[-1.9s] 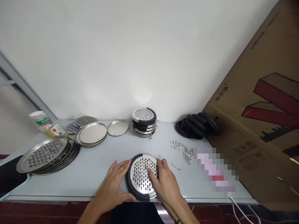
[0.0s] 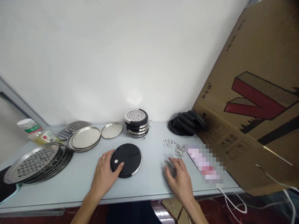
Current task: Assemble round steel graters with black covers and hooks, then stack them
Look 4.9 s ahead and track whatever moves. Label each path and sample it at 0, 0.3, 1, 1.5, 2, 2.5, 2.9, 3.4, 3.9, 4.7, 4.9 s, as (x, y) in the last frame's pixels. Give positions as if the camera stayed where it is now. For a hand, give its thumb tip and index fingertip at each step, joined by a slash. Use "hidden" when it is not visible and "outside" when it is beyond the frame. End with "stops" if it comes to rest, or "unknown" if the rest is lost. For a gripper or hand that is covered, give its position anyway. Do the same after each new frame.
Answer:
small metal hook: (168, 163) (166, 165) (173, 161) (175, 160) (160, 164) (149, 157) (150, 160) (151, 161) (154, 159) (151, 160) (151, 160)
small metal ring: hidden hidden hidden (163, 155) (148, 166) (146, 160) (148, 160) (149, 163) (152, 165) (151, 168) (151, 168)
left hand: (121, 162)/(115, 150) (131, 168)/(132, 155) (167, 149)/(168, 147) (160, 155)/(162, 157) (148, 162)/(148, 166) (145, 161)/(145, 157) (147, 164)/(147, 160) (148, 165)/(149, 164) (150, 167)/(154, 167) (150, 170)/(152, 172) (149, 171)/(152, 172)
right hand: (167, 166)/(167, 159) (169, 165)/(168, 166) (174, 162)/(173, 166) (177, 160)/(174, 159) (163, 161)/(160, 161) (149, 158)/(149, 158) (150, 160)/(148, 160) (151, 160)/(150, 161) (154, 160)/(153, 158) (151, 161)/(150, 161) (151, 162)/(150, 161)

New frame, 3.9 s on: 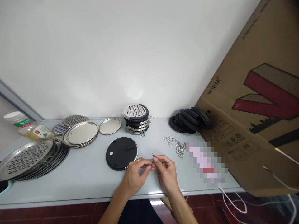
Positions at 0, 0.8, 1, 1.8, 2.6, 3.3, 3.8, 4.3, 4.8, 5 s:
small metal hook: (154, 157) (151, 159) (151, 159) (151, 159) (151, 158) (158, 165) (157, 166) (154, 168) (156, 166) (151, 167)
left hand: (150, 166)/(154, 166) (149, 169)/(152, 171) (149, 170)/(152, 171) (148, 171)/(151, 174) (146, 169)/(149, 171) (148, 172)/(152, 173) (149, 172)/(152, 173) (148, 169)/(150, 171) (150, 166)/(153, 167) (147, 164)/(150, 165)
right hand: (154, 158)/(153, 157) (151, 160)/(150, 160) (151, 160)/(149, 160) (151, 161)/(149, 160) (152, 160)/(150, 159) (158, 167)/(155, 167) (158, 167)/(156, 167) (154, 169)/(154, 169) (156, 166)/(156, 166) (153, 171)/(150, 173)

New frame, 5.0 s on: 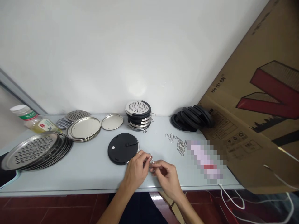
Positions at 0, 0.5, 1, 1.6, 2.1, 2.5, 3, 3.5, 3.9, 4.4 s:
black round cover: (123, 149) (123, 149) (123, 149) (123, 149) (123, 149) (123, 149) (123, 149) (123, 149) (125, 153) (130, 164)
round steel grater: (124, 149) (124, 149) (124, 149) (124, 149) (124, 149) (124, 149) (124, 149) (124, 149) (126, 154) (131, 165)
small metal hook: (152, 162) (153, 161) (154, 162) (158, 162) (157, 161) (159, 163) (157, 160) (155, 162) (152, 153) (143, 151)
small metal ring: (151, 159) (152, 160) (151, 160) (155, 164) (154, 161) (156, 165) (155, 162) (154, 156) (150, 152) (141, 151)
left hand: (148, 159)/(151, 160) (151, 161)/(155, 159) (150, 160)/(151, 164) (153, 166)/(154, 169) (152, 162)/(153, 166) (152, 167)/(152, 171) (152, 164)/(154, 168) (148, 165)/(151, 158) (127, 149)/(126, 138) (138, 151)/(141, 153)
right hand: (154, 165)/(151, 168) (153, 163)/(151, 162) (156, 162)/(153, 163) (160, 162)/(159, 163) (160, 162)/(159, 163) (160, 162)/(158, 162) (156, 162)/(155, 158) (155, 156)/(153, 160) (153, 151)/(152, 151) (142, 151)/(143, 153)

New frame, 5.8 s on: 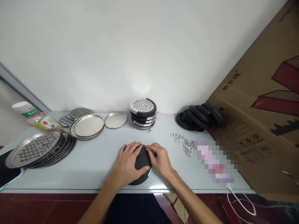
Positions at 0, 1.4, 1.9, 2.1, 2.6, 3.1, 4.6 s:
left hand: (145, 166)/(145, 146) (148, 172)/(146, 146) stops
right hand: (148, 149)/(142, 147) (148, 151)/(141, 146) (148, 151)/(142, 148) (148, 151)/(142, 148) (148, 151)/(142, 149) (148, 152)/(143, 150) (153, 144)/(151, 144)

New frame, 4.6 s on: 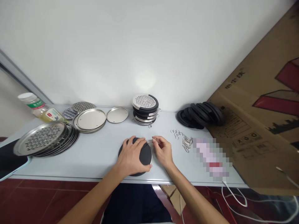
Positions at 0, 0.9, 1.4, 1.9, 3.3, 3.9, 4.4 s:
black round cover: (135, 156) (135, 165) (134, 153) (146, 100) stops
round steel grater: (137, 157) (137, 165) (140, 152) (151, 97) (147, 97) stops
small metal hook: (152, 140) (154, 149) hidden hidden hidden hidden hidden
small metal ring: (149, 141) (151, 151) hidden hidden hidden hidden hidden
left hand: (149, 165)/(148, 141) (133, 181)/(139, 178) (126, 139)/(127, 138) (132, 146)/(133, 140) (135, 147)/(136, 142) (122, 138)/(123, 132) (97, 127)/(98, 123)
right hand: (154, 139)/(152, 139) (157, 138)/(156, 135) (157, 156)/(148, 154) (155, 97)/(155, 101) (177, 108)/(180, 109) (152, 145)/(152, 139) (154, 144)/(152, 139)

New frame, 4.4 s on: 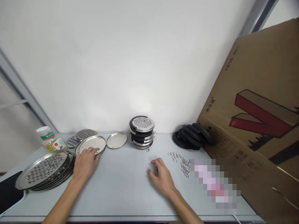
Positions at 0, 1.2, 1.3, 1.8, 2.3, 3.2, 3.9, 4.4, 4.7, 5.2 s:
shallow round steel tray: (91, 146) (142, 180) stops
thin perforated steel disc: (86, 134) (86, 134) (86, 134) (86, 134) (88, 133) (96, 136) (143, 181) stops
left hand: (98, 154)/(99, 150) (115, 154)/(116, 153) (102, 138)/(102, 136) (84, 135)/(80, 136) (84, 135)/(80, 137) (88, 136)/(83, 137) (135, 176)/(133, 181) (132, 176)/(131, 181) (133, 175)/(133, 179) (132, 178)/(133, 173)
right hand: (152, 169)/(150, 164) (152, 168)/(152, 161) (152, 169)/(152, 162) (152, 169)/(151, 162) (152, 169)/(152, 162) (156, 163)/(152, 161) (154, 163)/(152, 170) (156, 163)/(152, 173) (155, 164)/(153, 174) (146, 181)/(147, 171)

